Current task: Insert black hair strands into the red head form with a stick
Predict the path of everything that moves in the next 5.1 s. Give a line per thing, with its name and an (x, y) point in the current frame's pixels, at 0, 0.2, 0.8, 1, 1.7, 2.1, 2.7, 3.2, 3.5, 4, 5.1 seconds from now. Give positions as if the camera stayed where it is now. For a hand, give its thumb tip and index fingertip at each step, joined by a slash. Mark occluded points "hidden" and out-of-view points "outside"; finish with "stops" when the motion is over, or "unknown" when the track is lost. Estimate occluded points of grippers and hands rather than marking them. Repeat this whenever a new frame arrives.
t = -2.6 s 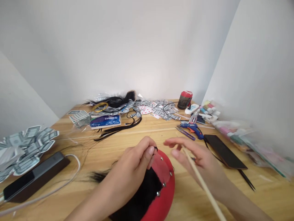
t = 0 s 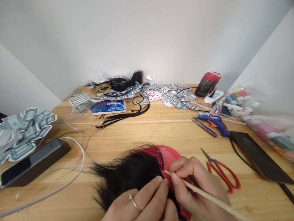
long wooden stick with hook tip: (211, 198) (211, 199) (226, 199) (230, 197) (238, 191) (250, 174) (241, 161) (233, 159) (227, 155) (218, 151) (246, 168)
small bunch of black hair strands: hidden hidden hidden hidden hidden hidden (163, 173) (162, 172) hidden hidden (156, 172)
left hand: (164, 201)/(166, 199) (165, 199)/(167, 198) (164, 200)/(166, 199) (166, 204)/(166, 201) (168, 208)/(170, 202) (155, 168)/(152, 187) (156, 167)/(155, 180) (155, 168)/(154, 179) (153, 173)/(152, 182) (143, 177)/(149, 186) (151, 171)/(155, 184)
right hand: (175, 172)/(177, 185) (173, 172)/(177, 185) (174, 170)/(180, 182) (174, 169)/(178, 179) (174, 166)/(178, 177) (175, 161)/(179, 174) (177, 159)/(182, 173) (177, 158)/(180, 169) (179, 156)/(179, 167) (179, 153)/(178, 164) (179, 161)/(181, 173)

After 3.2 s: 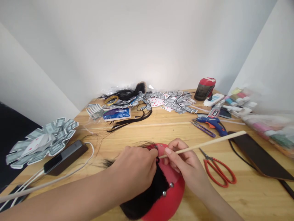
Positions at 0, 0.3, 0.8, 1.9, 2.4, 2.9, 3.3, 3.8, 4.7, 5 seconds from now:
long wooden stick with hook tip: (203, 145) (200, 143) (195, 141) (211, 150) (215, 161) (213, 178) (214, 154) (213, 156) (201, 145) (203, 144)
small bunch of black hair strands: (157, 160) hidden hidden (151, 159) (151, 159) (152, 159) (149, 152) (145, 151) (146, 151) (147, 153)
left hand: (151, 157)/(151, 166) (150, 160)/(150, 168) (142, 161)/(147, 170) (148, 158)/(150, 167) (148, 156)/(151, 164) (148, 158)/(152, 165) (146, 151)/(146, 162) (144, 148)/(144, 157) (144, 149)/(147, 157) (146, 151)/(149, 159)
right hand: (165, 146)/(169, 156) (165, 145)/(169, 155) (166, 143)/(169, 153) (168, 150)/(169, 159) (168, 154)/(170, 164) (168, 159)/(170, 167) (169, 152)/(170, 162) (166, 151)/(167, 161) (166, 146)/(171, 160) (166, 147)/(172, 163)

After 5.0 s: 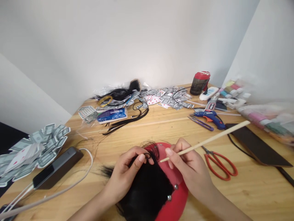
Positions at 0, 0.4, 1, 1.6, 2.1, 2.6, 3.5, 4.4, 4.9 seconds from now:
long wooden stick with hook tip: (205, 142) (210, 144) (216, 140) (227, 167) (221, 175) (221, 173) (208, 184) (218, 165) (197, 188)
small bunch of black hair strands: (147, 156) (146, 156) (92, 126) hidden hidden hidden hidden hidden hidden
left hand: (145, 154)/(149, 162) (144, 153)/(148, 162) (95, 124)/(95, 131) (155, 183)/(157, 187) (157, 183)/(159, 186) stops
right hand: (167, 148)/(174, 164) (170, 146)/(176, 163) (181, 133)/(188, 144) (175, 155)/(180, 163) (168, 158)/(173, 167) (168, 157)/(173, 167) (167, 161)/(171, 171) (167, 155)/(173, 167) (164, 163)/(167, 180)

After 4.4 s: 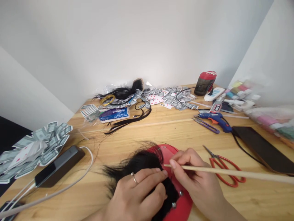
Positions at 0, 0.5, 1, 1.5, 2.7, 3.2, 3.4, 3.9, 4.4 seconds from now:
long wooden stick with hook tip: (230, 173) (205, 196) (194, 196) (213, 187) (220, 149) (213, 145) (212, 146) (207, 145) (227, 156)
small bunch of black hair strands: hidden hidden hidden hidden (162, 165) hidden hidden hidden (153, 167)
left hand: (162, 189)/(165, 192) (161, 187)/(163, 191) (163, 189)/(163, 191) (164, 188)/(163, 191) (155, 162)/(155, 171) (150, 173)/(155, 179) (144, 171)/(150, 181) (154, 177)/(162, 188) (152, 165)/(157, 175)
right hand: (172, 159)/(178, 172) (169, 167)/(171, 185) (169, 168)/(169, 186) (171, 164)/(175, 177) (173, 152)/(177, 164) (173, 150)/(177, 159) (174, 149)/(177, 159) (173, 149)/(177, 158) (176, 156)/(178, 165)

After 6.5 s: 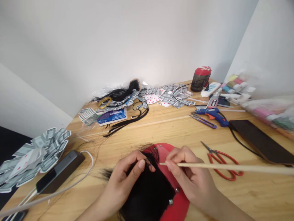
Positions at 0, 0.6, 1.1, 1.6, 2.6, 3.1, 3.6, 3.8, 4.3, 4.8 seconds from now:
long wooden stick with hook tip: (228, 168) (230, 181) (228, 160) (221, 156) (210, 144) (211, 145) (224, 139) (257, 140) (228, 180) (222, 186)
small bunch of black hair strands: (147, 162) (148, 162) (142, 155) (141, 154) (146, 159) (138, 154) (94, 131) (103, 143) hidden hidden
left hand: (146, 159)/(150, 171) (146, 158)/(151, 169) (140, 151)/(138, 164) (140, 152)/(139, 164) (144, 158)/(148, 167) (135, 151)/(134, 162) (95, 130)/(96, 137) (103, 144)/(107, 147) (154, 190)/(158, 192) (153, 187)/(159, 191)
right hand: (169, 159)/(173, 169) (172, 163)/(176, 173) (169, 156)/(173, 167) (169, 156)/(173, 167) (168, 152)/(177, 167) (170, 148)/(177, 164) (186, 131)/(193, 138) (213, 118)/(219, 126) (173, 161)/(180, 172) (167, 163)/(173, 174)

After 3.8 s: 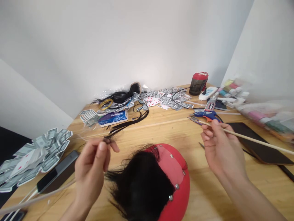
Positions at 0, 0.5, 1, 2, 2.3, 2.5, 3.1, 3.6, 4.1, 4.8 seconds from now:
long wooden stick with hook tip: (247, 138) (222, 174) (216, 180) (219, 182) (220, 178) (220, 179) (220, 176) (219, 179) (220, 179) (219, 177)
left hand: (108, 142)/(111, 144) (155, 185)/(158, 187) stops
right hand: (209, 119)/(214, 127) (172, 158)/(179, 168) (167, 160)/(173, 170) (167, 161)/(173, 170) (168, 159)/(173, 169) (168, 159)/(174, 170) (168, 159)/(174, 168) (168, 159)/(173, 170) stops

